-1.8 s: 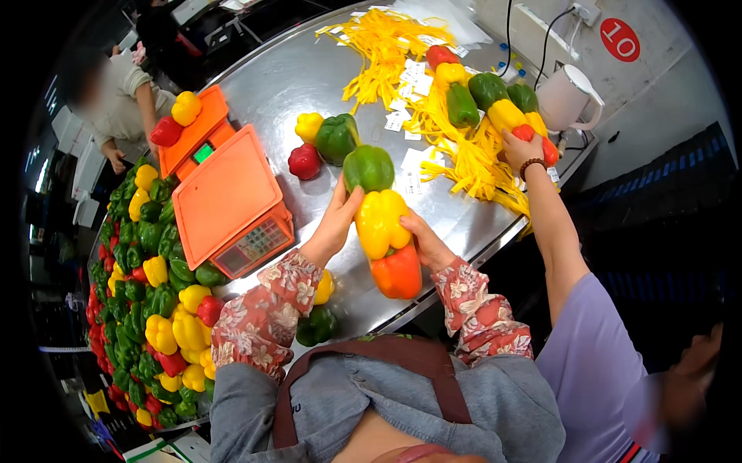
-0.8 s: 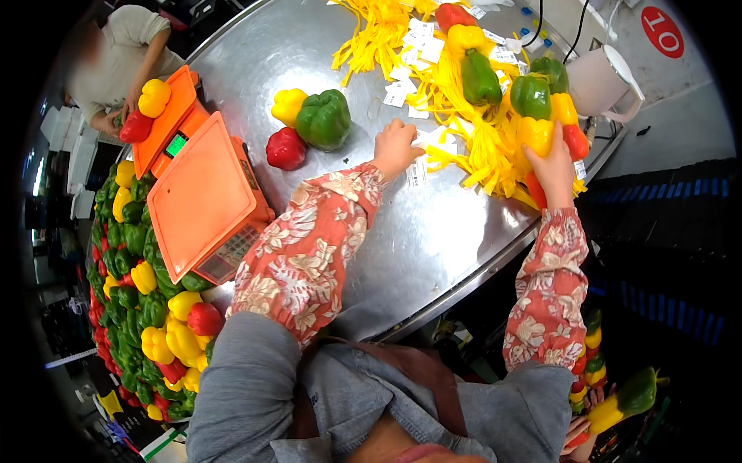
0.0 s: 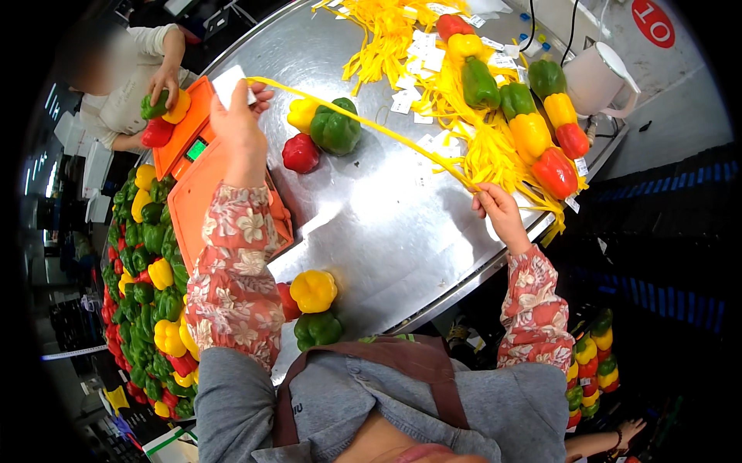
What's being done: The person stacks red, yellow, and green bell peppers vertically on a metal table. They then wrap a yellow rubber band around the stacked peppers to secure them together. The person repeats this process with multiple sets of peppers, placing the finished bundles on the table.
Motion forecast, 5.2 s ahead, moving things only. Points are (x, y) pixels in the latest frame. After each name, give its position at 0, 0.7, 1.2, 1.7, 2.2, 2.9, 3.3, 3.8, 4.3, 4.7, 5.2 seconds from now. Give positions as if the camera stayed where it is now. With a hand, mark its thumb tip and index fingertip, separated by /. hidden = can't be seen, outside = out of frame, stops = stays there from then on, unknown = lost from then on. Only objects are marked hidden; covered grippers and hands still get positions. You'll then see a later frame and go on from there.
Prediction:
yellow mesh net with white tag: (365, 123) (379, 243) (361, 313) (310, 328) (304, 347) (294, 356) (312, 368) (307, 357) (323, 344) (344, 314) (302, 333)
left hand: (241, 82)/(241, 83) (392, 285)/(397, 267) (358, 348)/(355, 341) (269, 312)/(288, 323) (270, 316)/(283, 316) (261, 345)/(272, 349) (284, 348)/(294, 349) (274, 339)/(281, 341) (317, 328)/(320, 312) (323, 301)/(335, 298) (284, 331)/(292, 334)
right hand: (481, 194)/(471, 192) (395, 268)/(399, 283) (377, 272)/(378, 290) (339, 333)/(338, 332) (319, 348)/(321, 350) (311, 319)/(307, 326) (324, 370)/(325, 371) (324, 350)/(320, 348) (328, 356)/(330, 359) (351, 299)/(346, 302) (315, 303)/(311, 308)

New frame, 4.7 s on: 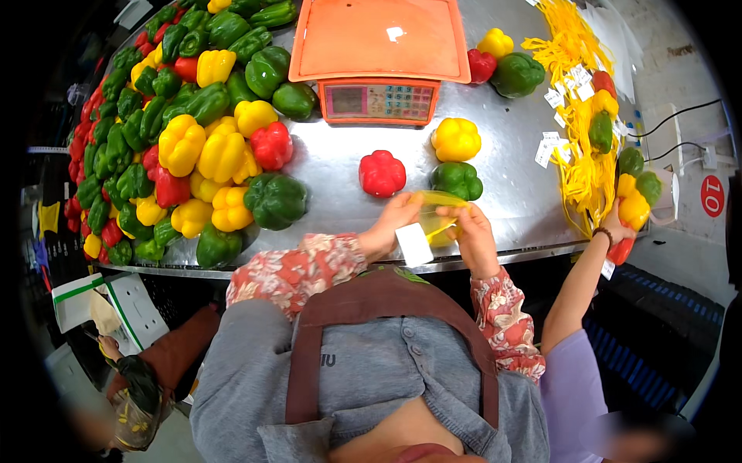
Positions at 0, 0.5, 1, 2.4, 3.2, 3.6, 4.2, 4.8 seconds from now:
yellow mesh net with white tag: (437, 220) (392, 215) (381, 188) (480, 187) (496, 202) (500, 234) (527, 149) (530, 181)
red bell pepper: (381, 174) (381, 174) (378, 173) (501, 172) (500, 291) (452, 245) (442, 224) (445, 246)
yellow bell pepper: (457, 139) (457, 139) (457, 139) (468, 194) (495, 236) (457, 234) (472, 206) (465, 240)
green bell pepper: (457, 182) (457, 182) (457, 182) hidden (495, 172) (493, 228) (516, 191) (500, 218)
left hand: (421, 196)/(428, 200) (376, 203)/(377, 211) (356, 148)/(360, 155) (449, 157)/(455, 168) (482, 125)/(482, 140) (471, 223)/(470, 213) (535, 109)/(533, 96) (514, 132)/(508, 121)
right hand: (463, 209)/(452, 209) (428, 193)/(418, 195) (407, 165)/(398, 171) (502, 178)/(497, 169) (528, 165)/(520, 159) (539, 255)/(542, 252) (576, 187)/(584, 182) (575, 224)/(579, 226)

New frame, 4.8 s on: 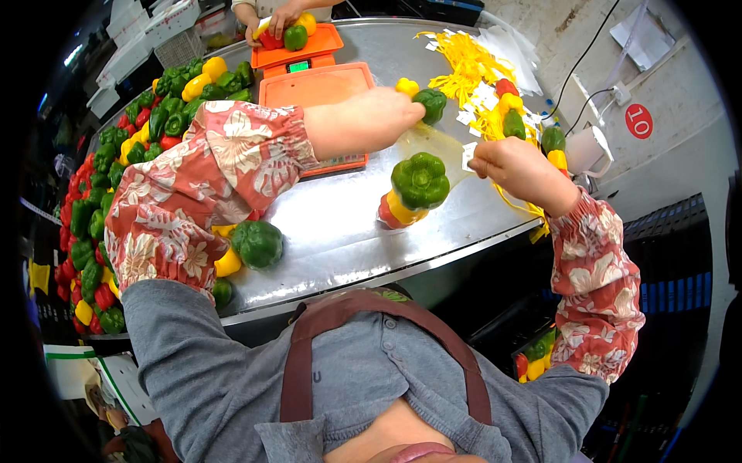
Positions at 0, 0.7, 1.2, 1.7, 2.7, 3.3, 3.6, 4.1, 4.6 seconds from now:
yellow mesh net with white tag: (431, 150) (426, 194) (422, 194) (419, 199) (418, 204) (426, 200) (414, 221) (411, 197) (418, 192)
red bell pepper: (388, 213) hidden hidden hidden (433, 249) hidden hidden hidden hidden
yellow bell pepper: (403, 208) (386, 218) (407, 252) (407, 256) (418, 252) (418, 252) hidden hidden hidden
green bell pepper: (420, 181) (416, 198) (417, 223) (418, 233) (418, 231) (430, 227) (421, 240) (414, 214) (415, 217)
left hand: (408, 124)/(403, 120) (420, 144)/(430, 159) (423, 211)/(425, 218) (413, 205)/(411, 199) (412, 205)/(415, 198) (417, 194)/(418, 205) (413, 203)/(413, 219) (401, 187)/(409, 200) (409, 189)/(412, 198)
right hand: (476, 163)/(485, 168) (450, 242)/(449, 237) (429, 181)/(424, 189) (428, 187)/(419, 190) (418, 215)/(414, 191) (429, 211)/(436, 191) (424, 214)/(425, 209) (419, 206)/(426, 189) (421, 176)/(428, 188)

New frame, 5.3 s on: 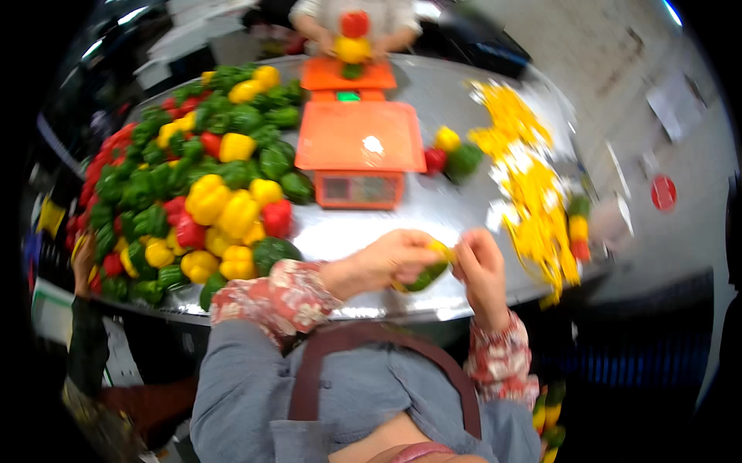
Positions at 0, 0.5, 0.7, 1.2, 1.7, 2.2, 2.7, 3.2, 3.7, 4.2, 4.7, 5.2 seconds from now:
yellow mesh net with white tag: (441, 251) (446, 255) (455, 245) (453, 226) (378, 180) (351, 187) (378, 192) (388, 244) (398, 237) (443, 219) (434, 230) (443, 218)
red bell pepper: hidden hidden hidden (408, 286) (422, 280) (396, 301) (409, 299) hidden hidden hidden (393, 294) (395, 290)
yellow bell pepper: hidden (394, 295) (397, 292) (409, 276) (409, 259) (381, 273) (393, 285) (390, 285) (388, 285) (385, 286) (396, 284) (404, 276)
green bell pepper: (424, 273) (429, 288) (428, 284) (440, 262) (396, 225) (369, 233) (384, 245) (387, 287) (395, 277) (410, 278) (415, 270) (419, 254)
left hand: (439, 254)/(442, 258) (440, 256)/(437, 247) (453, 242)/(459, 231) (451, 270)/(459, 240) (391, 170)/(402, 192) (361, 180)/(362, 201) (388, 184)/(391, 213) (399, 242)/(407, 260) (410, 236)/(409, 253) (448, 241)/(452, 225) (440, 274)/(444, 251) (440, 235)/(440, 234)
right hand: (460, 246)/(464, 245) (449, 270)/(454, 258) (446, 260)/(452, 241) (446, 224)/(444, 219) (432, 263)/(434, 233) (395, 273)/(395, 244) (398, 273)/(389, 238) (410, 317)/(388, 277) (406, 300)/(398, 245) (413, 255)/(409, 243) (424, 234)/(422, 225) (466, 225)/(454, 203)

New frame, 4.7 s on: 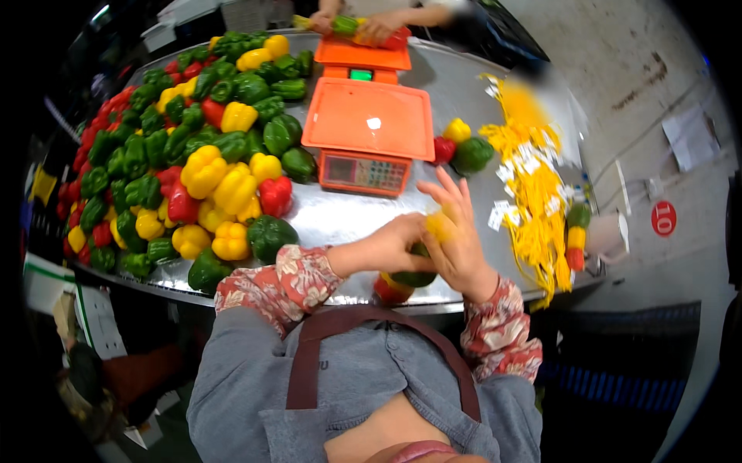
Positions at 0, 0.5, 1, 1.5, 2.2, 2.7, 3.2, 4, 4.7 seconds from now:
yellow mesh net with white tag: (438, 227) (447, 213) (448, 244) (457, 249) (449, 229) (444, 215) (438, 208) (442, 211) (445, 213)
red bell pepper: (391, 291) (392, 284) (382, 294) (383, 292) (403, 276) (416, 264) (411, 261) (399, 261) (391, 260)
yellow bell pepper: (394, 280) (401, 270) (397, 286) (400, 283) (407, 264) (412, 250) (412, 245) (407, 251) (398, 243)
green bell pepper: (415, 267) (418, 248) (425, 270) (423, 266) (421, 275) (431, 233) (428, 231) (428, 244) (427, 236)
left hand: (440, 273)/(445, 248) (442, 231)/(442, 230) (448, 258)/(454, 241) (443, 244)/(441, 232) (429, 254)/(439, 254) (442, 203)/(437, 214) (432, 212)/(438, 208) (435, 221)/(446, 217) (435, 219)/(439, 211)
right hand: (428, 232)/(426, 222) (479, 231)/(468, 207) (462, 240)/(463, 251) (466, 255)/(468, 265) (443, 235)/(442, 250) (454, 232)/(457, 229) (442, 227)/(445, 223) (445, 223)/(452, 231) (451, 218)/(453, 212)

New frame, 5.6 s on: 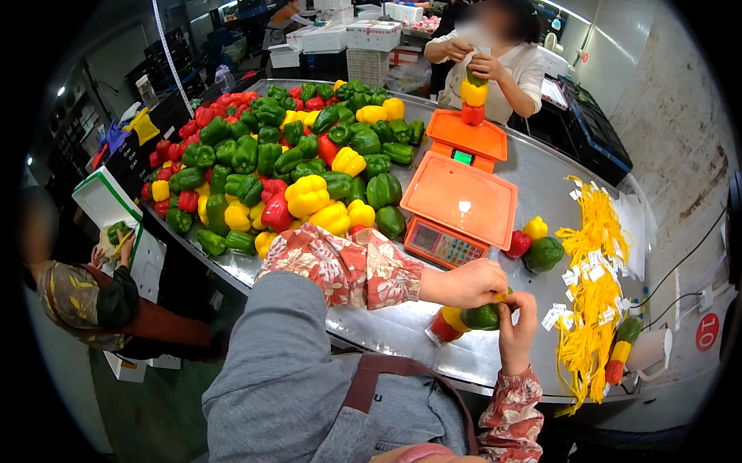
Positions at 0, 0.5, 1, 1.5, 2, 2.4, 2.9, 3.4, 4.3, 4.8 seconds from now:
yellow mesh net with white tag: (502, 296) (496, 291) (494, 294) (494, 289) (491, 274) (488, 270) (488, 267) (488, 276) (498, 279) (494, 282)
red bell pepper: (444, 328) (446, 327) (445, 327) (454, 327) (461, 327) stops
green bell pepper: (481, 315) (482, 311) (479, 315) (481, 310) (481, 299) (480, 296) (478, 295) (476, 295) (481, 299) (484, 298)
left hand: (496, 300)/(499, 297) (492, 295)/(495, 291) (490, 301)/(494, 296) (492, 294)/(495, 287) (491, 280)/(492, 278) (487, 277)/(491, 270) (486, 274)/(490, 267) (491, 270)/(491, 272) stops
right hand: (502, 305)/(509, 301) (501, 298)/(507, 293) (500, 301)/(505, 298) (501, 298)/(505, 291) (497, 286)/(503, 282) (496, 282)/(503, 278) (495, 277)/(501, 276) (495, 279)/(502, 280) (503, 286)/(506, 284) (503, 281)/(505, 273)

